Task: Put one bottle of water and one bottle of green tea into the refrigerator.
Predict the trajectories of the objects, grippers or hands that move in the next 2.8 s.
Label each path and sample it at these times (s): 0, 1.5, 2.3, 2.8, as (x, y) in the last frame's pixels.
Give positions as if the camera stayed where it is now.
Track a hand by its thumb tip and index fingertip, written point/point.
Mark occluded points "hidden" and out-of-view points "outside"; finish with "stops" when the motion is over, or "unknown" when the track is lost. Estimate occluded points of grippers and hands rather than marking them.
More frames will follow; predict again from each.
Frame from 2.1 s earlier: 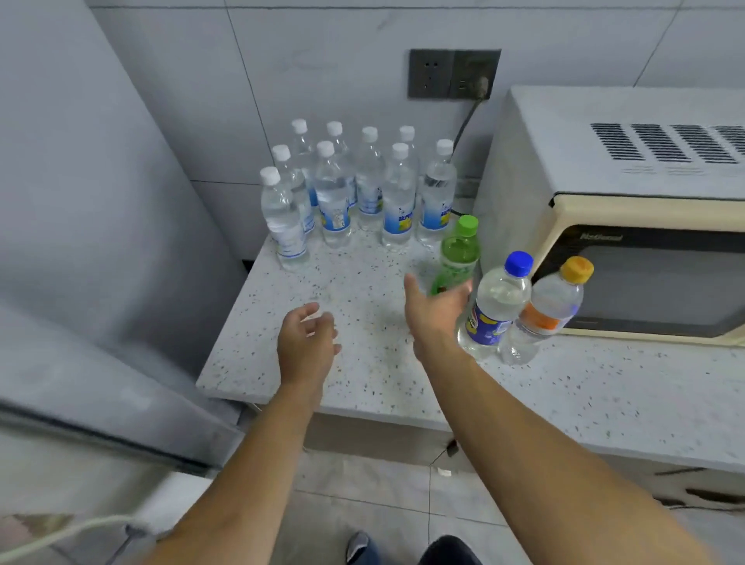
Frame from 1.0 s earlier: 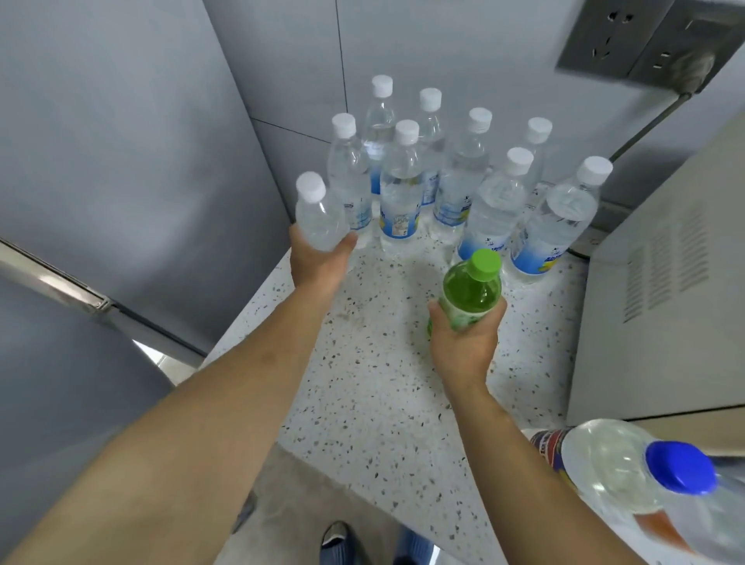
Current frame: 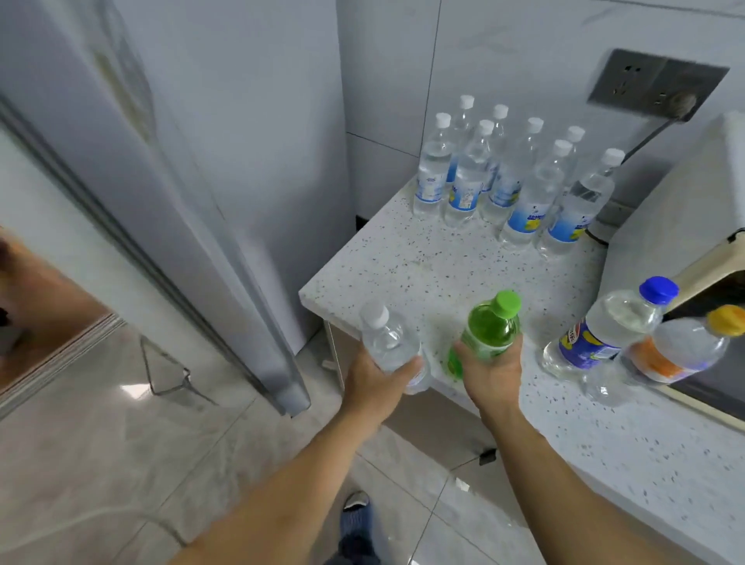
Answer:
green tea bottle: (487, 334) outside (31, 237) (56, 133)
clear water bottle with white cap: (393, 346) outside outside outside
left hand: (422, 361)/(404, 338) outside outside outside/(25, 128)
right hand: (456, 340)/(493, 322) outside (26, 247)/(43, 233) (50, 140)/(56, 124)

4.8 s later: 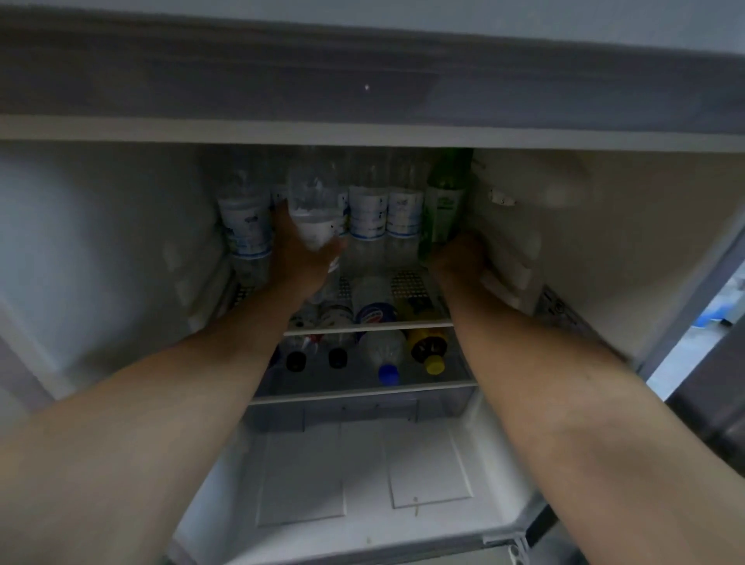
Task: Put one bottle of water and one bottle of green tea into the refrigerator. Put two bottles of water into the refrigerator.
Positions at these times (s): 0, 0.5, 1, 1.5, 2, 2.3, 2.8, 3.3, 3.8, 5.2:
clear water bottle with white cap: (315, 219) (316, 227) (284, 224) (284, 224) (284, 224) (284, 224) hidden hidden hidden hidden
left hand: (342, 238)/(295, 203) (335, 252)/(303, 241) (287, 267)/(284, 268) (234, 277)/(243, 269) (286, 329)/(281, 311) (357, 415)/(349, 389) outside outside outside outside
right hand: (434, 248)/(449, 243) (426, 250)/(434, 251) (339, 260)/(325, 243) (309, 258)/(320, 242) (385, 301)/(375, 296) (476, 452)/(474, 443) outside unknown

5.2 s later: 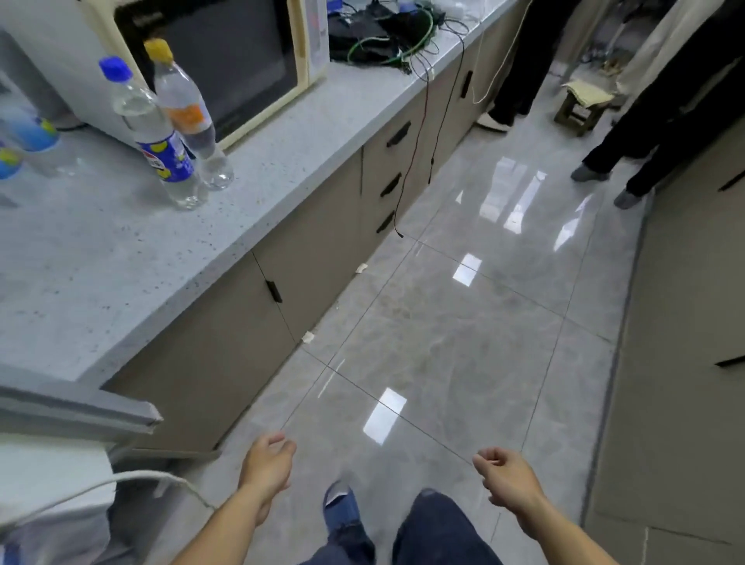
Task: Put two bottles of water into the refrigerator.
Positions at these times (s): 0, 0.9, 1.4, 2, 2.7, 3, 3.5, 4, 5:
clear water bottle with white cap: hidden outside outside outside outside outside outside (1, 261) (179, 341)
clear water bottle with white cap: (29, 130) (29, 130) (29, 130) (29, 130) (22, 133) (26, 149) (49, 215) (64, 225) (211, 276)
left hand: (288, 444)/(286, 440) (282, 438)/(273, 453) (197, 325)/(190, 327) outside outside outside outside (29, 217)/outside (128, 305)/(151, 328)
right hand: (476, 461)/(475, 469) (379, 320)/(379, 319) (209, 248)/(211, 250) outside outside outside outside (32, 212)/(21, 187) (159, 232)/(174, 268)

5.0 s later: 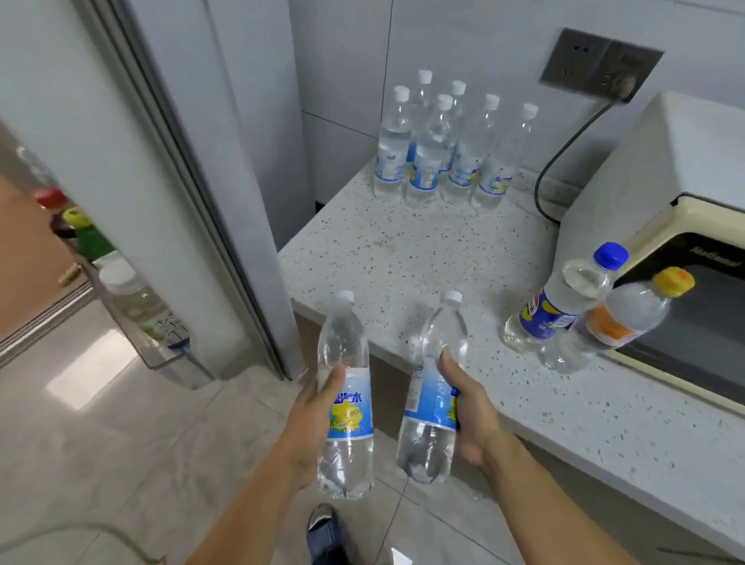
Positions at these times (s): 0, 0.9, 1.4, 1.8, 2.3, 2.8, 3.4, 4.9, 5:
clear water bottle with white cap: (345, 396) outside outside outside outside outside outside outside outside
clear water bottle with white cap: (433, 389) (223, 550) outside outside outside outside outside outside outside
left hand: (344, 370)/(349, 373) outside outside outside outside outside outside outside outside
right hand: (438, 358)/(411, 375) (190, 539)/(197, 537) outside outside outside outside outside outside outside

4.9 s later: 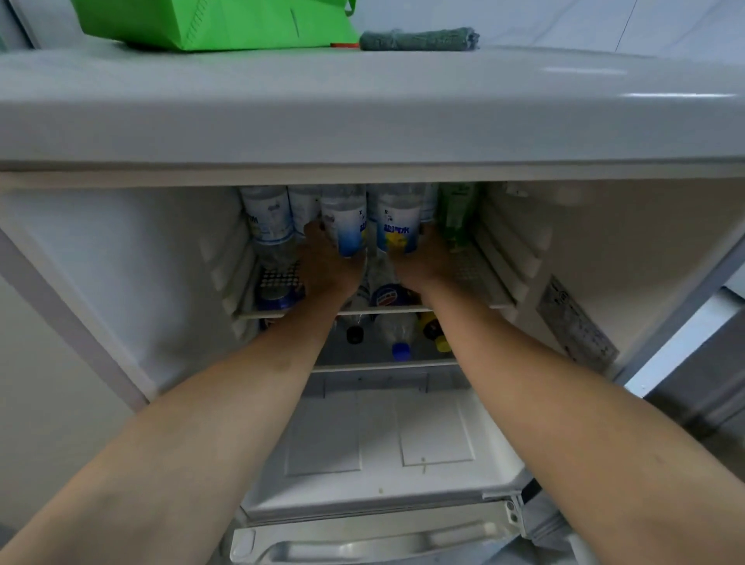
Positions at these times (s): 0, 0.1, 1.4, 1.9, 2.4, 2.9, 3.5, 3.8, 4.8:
clear water bottle with white cap: (345, 221) (346, 222) (354, 233) hidden hidden hidden hidden hidden hidden
left hand: (364, 245)/(325, 225) (366, 244)/(329, 230) (441, 393)/(427, 369) outside outside outside outside outside outside
right hand: (387, 244)/(407, 227) (388, 246)/(405, 229) (527, 424)/(527, 421) outside outside unknown

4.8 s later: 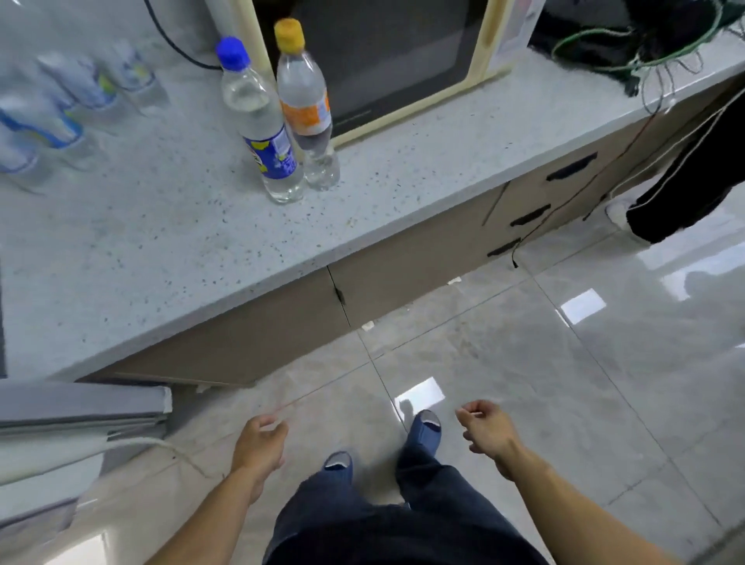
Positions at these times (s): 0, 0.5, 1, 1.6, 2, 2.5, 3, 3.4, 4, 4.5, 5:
clear water bottle with white cap: (12, 151) (12, 151) (12, 151) (12, 151) outside (23, 198) (74, 234) (94, 240) (127, 273) (228, 367) (257, 508)
clear water bottle with white cap: (49, 122) (49, 122) (49, 122) (49, 122) (45, 123) (76, 148) (140, 180) (168, 189) (212, 205) (291, 270) (282, 392)
left hand: (282, 423)/(276, 419) (255, 347)/(244, 334) (81, 217)/(56, 205) outside outside outside outside (81, 208)/(18, 216) (112, 252)/(69, 255) (162, 368)/(200, 346) (192, 559)/(243, 492)
right hand: (458, 412)/(462, 421) (347, 298)/(345, 296) (118, 161)/(110, 154) outside outside (25, 131)/(6, 113) (30, 118)/(38, 107) (112, 205)/(117, 162) (164, 237)/(171, 201) (263, 251)/(259, 281) (251, 411)/(259, 436)

